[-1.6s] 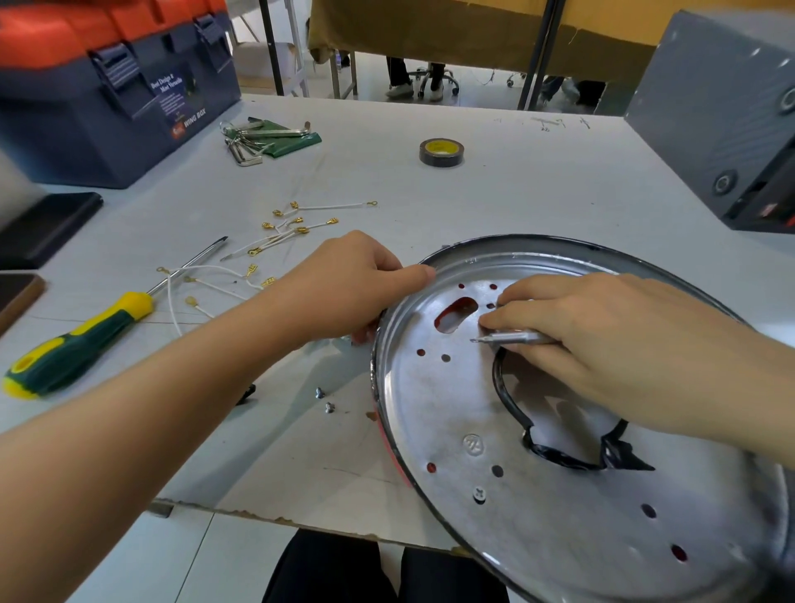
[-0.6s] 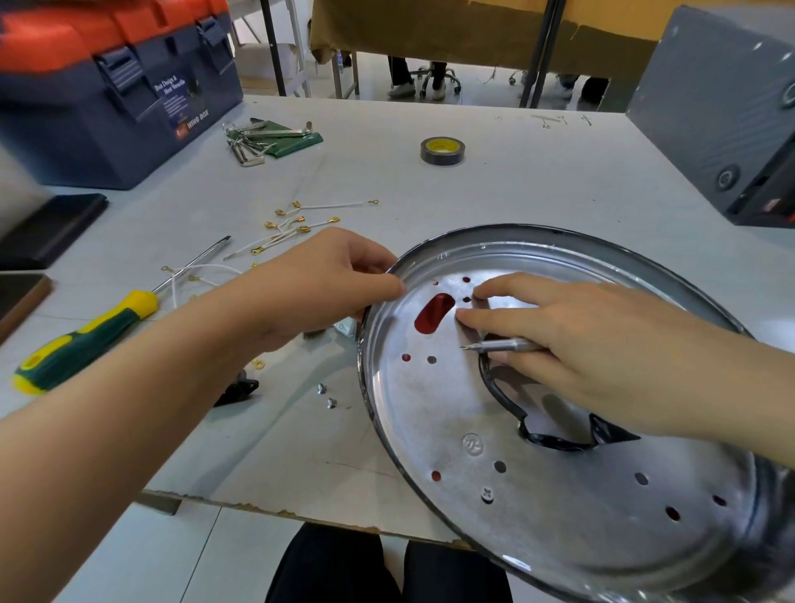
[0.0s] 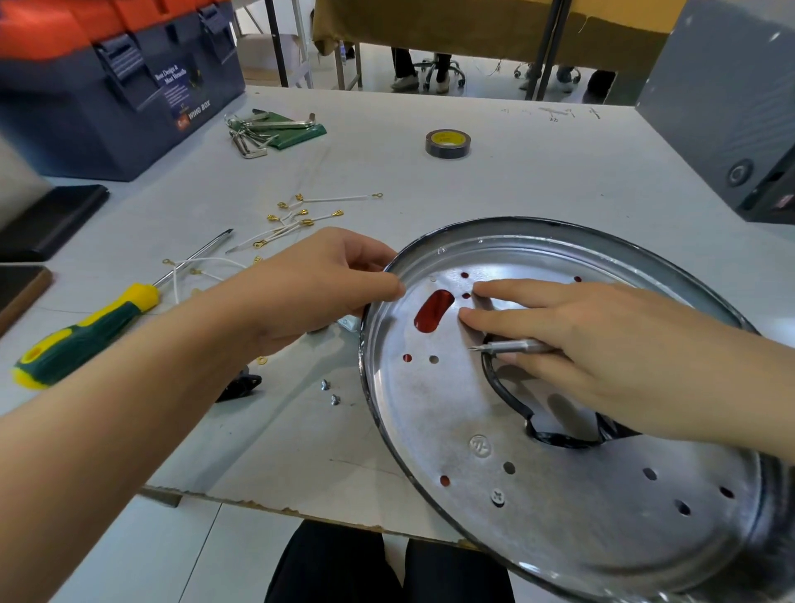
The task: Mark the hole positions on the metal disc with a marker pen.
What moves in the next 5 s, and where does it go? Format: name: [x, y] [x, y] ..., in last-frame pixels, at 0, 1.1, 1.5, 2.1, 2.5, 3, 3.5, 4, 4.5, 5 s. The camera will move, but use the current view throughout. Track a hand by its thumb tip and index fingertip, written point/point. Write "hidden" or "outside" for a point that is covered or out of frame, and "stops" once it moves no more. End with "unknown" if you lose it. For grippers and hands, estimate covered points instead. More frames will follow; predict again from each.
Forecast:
round perforated metal disc: [569, 408] [567, 375] [570, 375] [558, 378] [545, 381] [571, 385] [573, 395] [573, 384] [566, 361] [563, 375]
slim silver pen-like tool: [513, 347] [563, 267] [618, 227] [658, 249] [632, 242] [670, 249] [668, 248] [666, 240] [665, 233] [668, 248]
red plastic cooker base: hidden hidden hidden hidden [623, 570] [624, 584] outside [589, 596] [610, 548] [666, 576]
small silver screw: [498, 497] [454, 430] [440, 413] [405, 363] [405, 306] [432, 295] [429, 299] [427, 296] [432, 283] [434, 285]
left hand: [405, 289]/[426, 289] [423, 249]/[437, 262] [442, 226]/[405, 229] [406, 290]/[433, 269] [450, 246]/[467, 213] [423, 298]/[430, 275] [409, 293]/[421, 259] [402, 290]/[422, 262] [407, 275]/[433, 261] [409, 266]/[436, 256]
right hand: [486, 345]/[445, 303] [545, 271]/[533, 283] [585, 242]/[596, 232] [625, 262]/[678, 279] [591, 259]/[629, 280] [638, 269]/[667, 290] [638, 273]/[660, 286] [628, 261]/[660, 273] [634, 250]/[647, 266] [637, 275]/[626, 269]

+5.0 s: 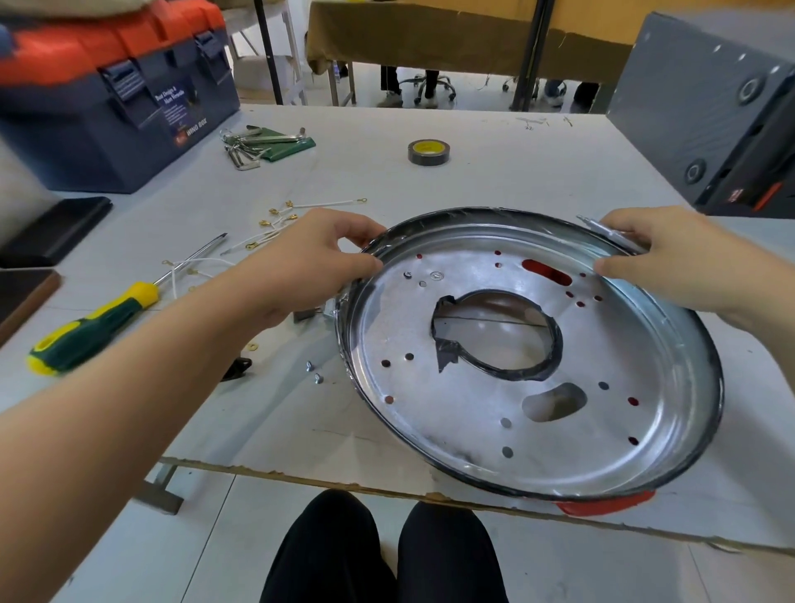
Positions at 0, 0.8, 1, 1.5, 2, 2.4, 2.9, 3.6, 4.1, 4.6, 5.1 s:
round perforated metal disc: [524, 352] [532, 359] [531, 356] [528, 354] [530, 365] stops
slim silver pen-like tool: [614, 235] [593, 224] [592, 220] [603, 213] [470, 229] [441, 221] [438, 227] [411, 217] [409, 216] [408, 260] [401, 251]
red plastic cooker base: [596, 505] [581, 514] [580, 508] [583, 514] [583, 514] [583, 514] [583, 514] [583, 514] hidden hidden hidden
left hand: [383, 257]/[406, 247] [380, 252]/[403, 245] [380, 254]/[403, 247] [392, 259]/[403, 251] [391, 269]/[401, 264] [391, 274]/[401, 269] [392, 274]/[402, 270] [391, 273]/[400, 269] [389, 274]/[397, 271] [386, 274]/[395, 272] [380, 274]/[382, 277]
right hand: [590, 262]/[579, 256] [567, 238]/[583, 255] [564, 232]/[579, 248] [562, 200]/[569, 208] [450, 250]/[452, 247] [430, 215]/[413, 238] [428, 220]/[414, 245] [388, 224]/[401, 249] [391, 227]/[399, 249] [387, 249]/[425, 256] [383, 252]/[422, 235]

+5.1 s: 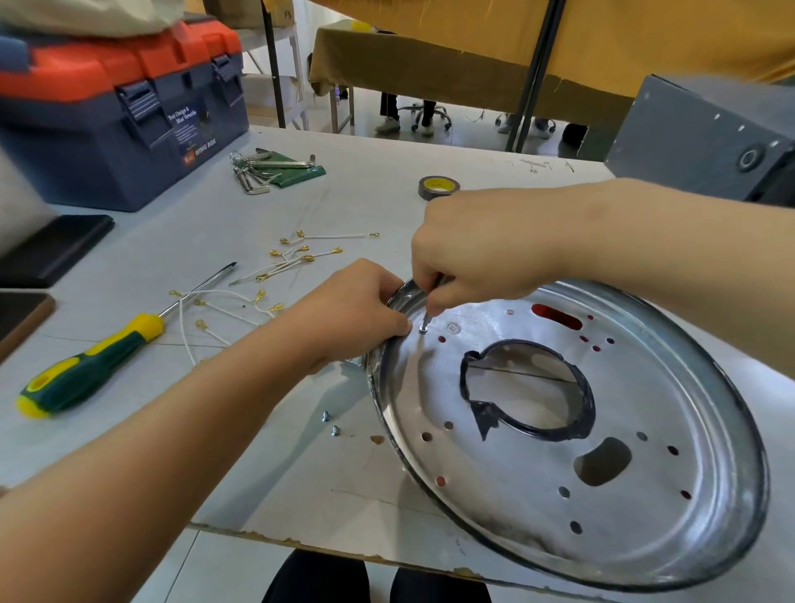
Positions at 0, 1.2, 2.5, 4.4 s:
round perforated metal disc: [559, 425] [557, 423] [552, 413] [571, 361]
slim silver pen-like tool: [431, 305] [446, 276] [486, 292] [510, 332]
small silver screw: [422, 331] [430, 336] [429, 338] [462, 333]
left hand: [401, 321]/[402, 322] [408, 319]/[417, 322] [394, 320]/[414, 328] [399, 283]/[412, 295]
right hand: [411, 302]/[456, 292] [415, 268]/[439, 294] [452, 295]/[451, 318] [515, 469]/[503, 424]

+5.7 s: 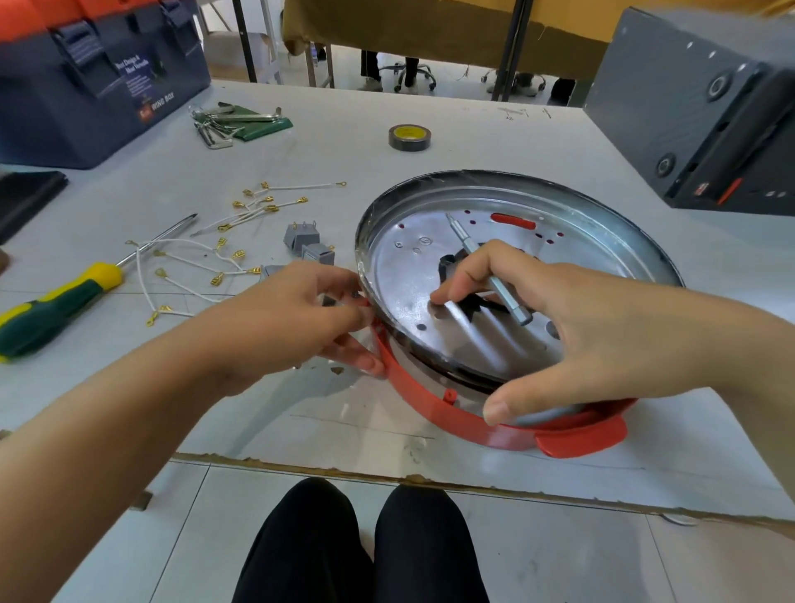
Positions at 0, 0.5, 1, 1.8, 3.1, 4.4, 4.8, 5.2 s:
round perforated metal disc: [515, 283] [525, 305] [526, 294] [535, 313] stops
slim silver pen-like tool: [489, 270] [488, 296] [505, 275] [467, 192] [414, 224] [421, 211] [419, 217] [417, 218]
left hand: [375, 309]/[402, 306] [365, 245]/[399, 290] [363, 238]/[403, 289] [390, 223]/[387, 249] [380, 235]/[367, 262] [387, 230]/[384, 261] [385, 231]/[381, 260] [384, 232]/[377, 263]
right hand: [471, 434]/[437, 304] [450, 367]/[510, 372] [505, 387]/[541, 364] [450, 131]/[427, 212] [392, 200]/[416, 211] [393, 207]/[389, 206] [390, 200]/[395, 204] [395, 197]/[412, 200]

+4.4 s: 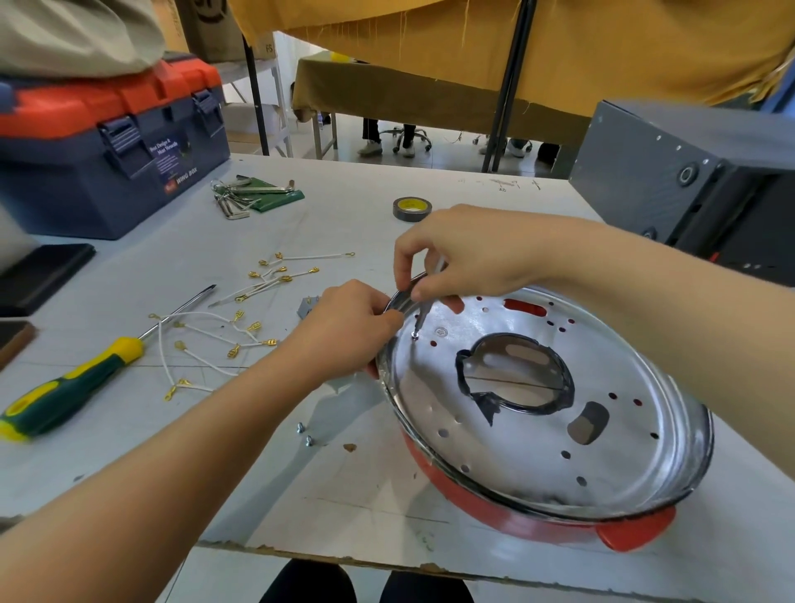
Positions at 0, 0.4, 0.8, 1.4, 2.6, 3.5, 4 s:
slim silver pen-like tool: [429, 296] [427, 300] [425, 302] [430, 296] [421, 311] [433, 276] [443, 276]
small silver screw: [415, 336] [413, 337] [413, 337] [414, 335] hidden hidden [318, 402]
left hand: [397, 309]/[393, 338] [394, 310]/[391, 337] [394, 310]/[387, 338] [393, 311]/[374, 336] [398, 289]/[384, 343] [323, 378]/[337, 391] [370, 301]/[371, 314]
right hand: [403, 291]/[400, 291] [401, 286]/[404, 288] [405, 283]/[421, 285] [402, 321]/[423, 331] [413, 332]/[430, 334] [408, 304]/[403, 304] [409, 311]/[410, 308]

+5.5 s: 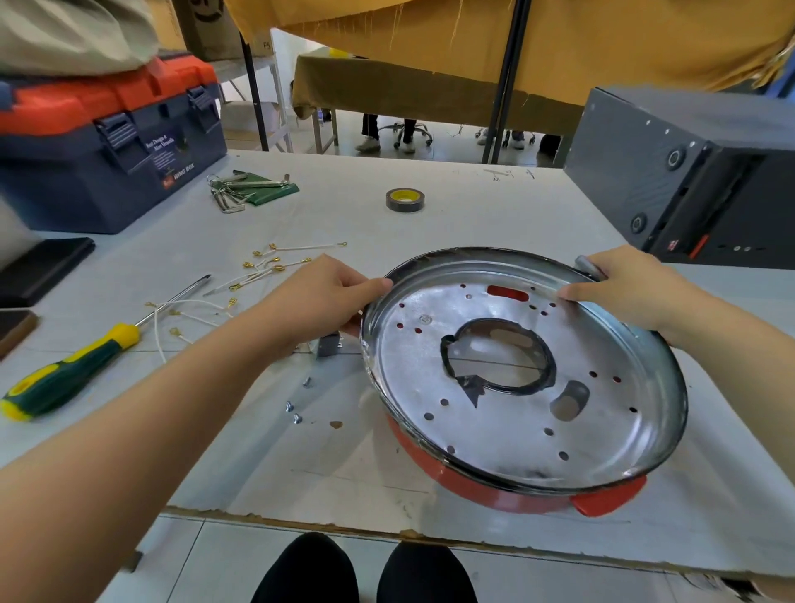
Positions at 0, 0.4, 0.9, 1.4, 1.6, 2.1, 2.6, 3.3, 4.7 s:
round perforated metal disc: [519, 368] [500, 388] [503, 396] [497, 396] [493, 393] [496, 391] [491, 390] [494, 393] [505, 398]
slim silver pen-like tool: [590, 267] [550, 264] [544, 265] [536, 265] [537, 265] [536, 256] [517, 304] [479, 405] [480, 403]
red plastic cooker base: [512, 496] [465, 522] [464, 300] [463, 302] [466, 302] stops
left hand: [392, 275]/[386, 319] [355, 312]/[357, 329] [380, 286]/[370, 302] [371, 305]/[376, 308] [372, 304]/[381, 303] [381, 306]/[389, 302] [382, 305]/[386, 304] [382, 309]/[385, 306] [385, 307]/[391, 301]
right hand: [557, 287]/[606, 284] [519, 286]/[567, 284] [511, 285]/[550, 285] [507, 288]/[556, 280] [509, 286]/[557, 280] [508, 277]/[514, 249] [452, 441]/[430, 368] [449, 429]/[473, 429] [456, 430]/[472, 420]

